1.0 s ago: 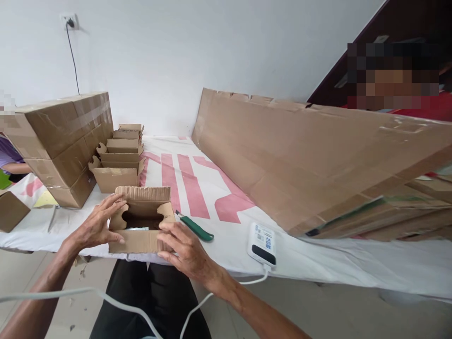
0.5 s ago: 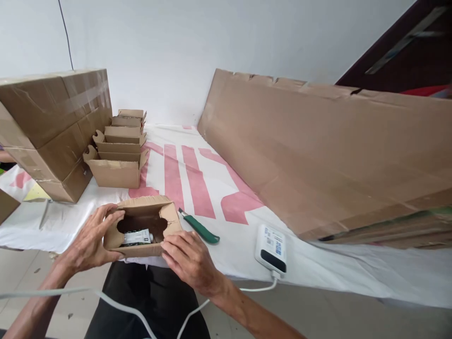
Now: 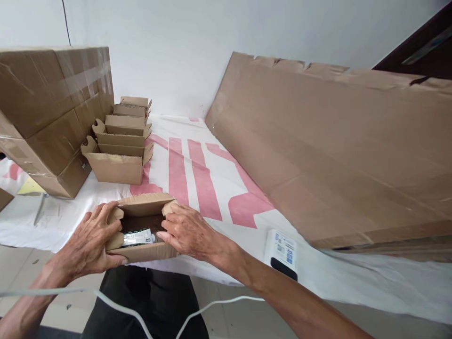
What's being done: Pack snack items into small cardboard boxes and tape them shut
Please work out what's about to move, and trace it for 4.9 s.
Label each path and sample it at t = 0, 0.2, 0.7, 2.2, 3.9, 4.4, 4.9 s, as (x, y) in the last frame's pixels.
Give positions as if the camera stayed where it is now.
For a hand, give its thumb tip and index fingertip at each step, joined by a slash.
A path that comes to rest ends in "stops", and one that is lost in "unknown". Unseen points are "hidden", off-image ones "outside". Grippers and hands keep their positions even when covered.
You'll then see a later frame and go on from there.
small cardboard box with creased flaps: (143, 229) (145, 234) (141, 232) (128, 239) (130, 271) stops
green and white drink carton: (138, 237) (138, 237) (138, 237) (129, 219) (124, 205) (130, 197) (132, 168)
left hand: (125, 257)/(119, 237) (121, 258)/(118, 233) (117, 259)/(100, 225) (103, 241)/(96, 203) (131, 209)/(134, 182) (136, 213)/(135, 169) (139, 181)/(137, 160)
right hand: (157, 233)/(169, 238) (176, 227)/(175, 228) (165, 222)/(166, 229) (130, 222)/(126, 210) unknown

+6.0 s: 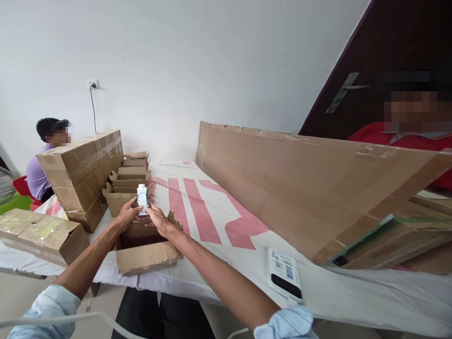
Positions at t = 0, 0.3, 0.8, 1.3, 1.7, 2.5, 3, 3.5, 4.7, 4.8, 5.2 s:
green and white drink carton: (142, 200) (143, 200) (144, 198) (140, 197) (123, 182) (136, 206) (140, 210) (143, 210) (145, 189) (145, 188) (146, 185)
small open cardboard box with notched flaps: (122, 197) (122, 197) (122, 197) (122, 197) (122, 197) (122, 197) (122, 197) (147, 184) (142, 174) stops
small open cardboard box with notched flaps: (129, 181) (129, 181) (129, 181) (129, 181) (129, 181) (129, 181) (129, 181) (129, 181) (140, 165) stops
left hand: (147, 207)/(145, 196) (147, 207)/(145, 197) (148, 208)/(144, 192) (144, 207)/(138, 192) (124, 193)/(117, 185) (125, 215)/(130, 208) (129, 219)/(133, 211) (131, 218)/(135, 215) (138, 192)/(140, 191) (139, 192)/(141, 190) (139, 188)/(141, 187)
right hand: (143, 209)/(139, 201) (144, 210)/(141, 200) (143, 208)/(141, 195) (150, 217)/(147, 197) (174, 234)/(173, 216) (189, 232)/(179, 227) (184, 245)/(177, 245) (181, 251)/(178, 256) (184, 258)/(178, 253) (184, 261)/(178, 254) unknown

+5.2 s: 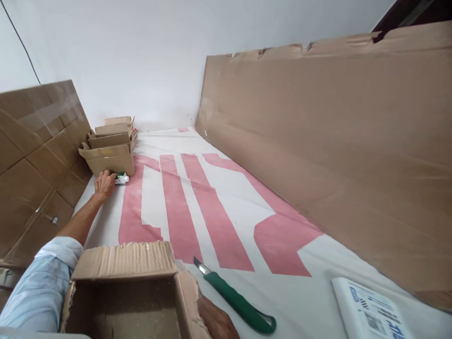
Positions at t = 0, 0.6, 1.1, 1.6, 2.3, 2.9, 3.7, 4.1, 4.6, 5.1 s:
small cardboard box with creased flaps: (120, 308) (125, 311) outside (111, 278) (109, 178) (101, 188) (86, 212) stops
green utility knife: (235, 298) (235, 298) (235, 298) (235, 298) (235, 298) (214, 284) (214, 267) (212, 266) stops
small cardboard box with yellowish tape: outside outside outside outside outside outside outside outside (31, 319) (94, 338)
left hand: (113, 181)/(117, 177) (115, 194)/(121, 185) outside/(110, 290) (85, 293)/(89, 293) (97, 188)/(100, 186) (95, 208)/(102, 190) outside outside outside outside/(33, 313)

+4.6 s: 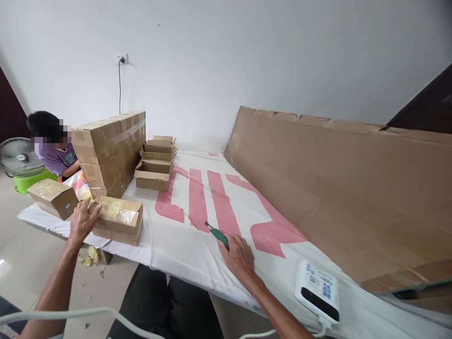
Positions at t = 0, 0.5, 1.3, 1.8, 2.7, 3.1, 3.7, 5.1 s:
green utility knife: (220, 236) (218, 232) (224, 239) (220, 234) (166, 218) (160, 218) (159, 217) (224, 228)
small cardboard box with yellowish tape: (117, 218) (149, 232) (159, 237) (161, 237) (162, 240) (162, 240) (163, 240) (166, 240)
left hand: (101, 208)/(95, 200) (128, 221)/(123, 212) (133, 225)/(135, 221) (137, 228)/(140, 221) (140, 236)/(145, 225) (140, 237)/(145, 226) (139, 236)/(144, 223) (142, 238)/(144, 218)
right hand: (222, 240)/(222, 238) (215, 232)/(215, 229) (191, 228)/(183, 220) (218, 239)/(218, 234) (169, 219)/(167, 224) (163, 219)/(164, 224) (163, 218)/(173, 225) (230, 233)/(222, 224)

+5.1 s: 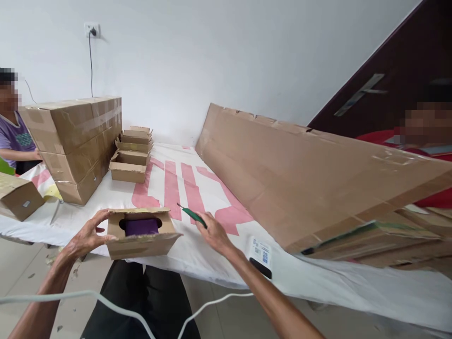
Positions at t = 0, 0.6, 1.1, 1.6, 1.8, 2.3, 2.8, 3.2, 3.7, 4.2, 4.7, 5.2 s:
green utility knife: (194, 217) (185, 220) hidden hidden hidden hidden hidden (194, 230) stops
small cardboard box with yellowish tape: (142, 234) (145, 232) (143, 229) (143, 228) (142, 228) (136, 234) (136, 236) (138, 236) (146, 233) (153, 230) stops
purple tissue pack: (141, 227) (141, 227) (141, 227) (141, 227) (141, 227) (138, 231) (136, 232) (137, 230) (161, 211) (168, 200) (150, 210) (146, 206)
left hand: (116, 236)/(119, 214) (119, 243)/(116, 203) (125, 237)/(117, 203) (117, 228)/(126, 210) (116, 228)/(123, 223) (123, 236)/(113, 225) (124, 237)/(114, 223) (126, 238)/(117, 219) (130, 234)/(126, 209) (128, 221)/(127, 202) (136, 205)/(133, 192) (131, 201)/(129, 190)
right hand: (199, 220)/(192, 213) (174, 217)/(171, 207) (175, 212)/(165, 202) (176, 216)/(171, 222) (159, 221)/(160, 225) (148, 232)/(152, 226) (142, 232)/(148, 225) (146, 228)/(153, 217) (174, 201)/(180, 194) (182, 192)/(186, 185) (166, 199)/(167, 192) (168, 199)/(167, 188)

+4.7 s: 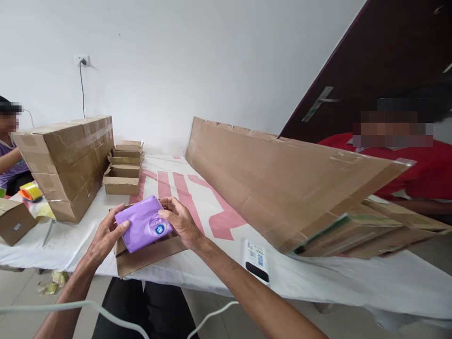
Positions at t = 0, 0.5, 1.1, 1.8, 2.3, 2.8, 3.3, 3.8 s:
purple tissue pack: (143, 223) (139, 220) (142, 228) (140, 204) (136, 198) stops
left hand: (130, 220)/(127, 206) (125, 216)/(123, 205) (131, 217)/(128, 198) (130, 216)/(127, 195) (129, 208)/(129, 191) (129, 206)/(128, 192) (129, 206)/(128, 191) (131, 207)/(126, 186)
right hand: (158, 211)/(160, 204) (160, 212)/(159, 201) (145, 210)/(142, 193) (150, 204)/(151, 196) unknown

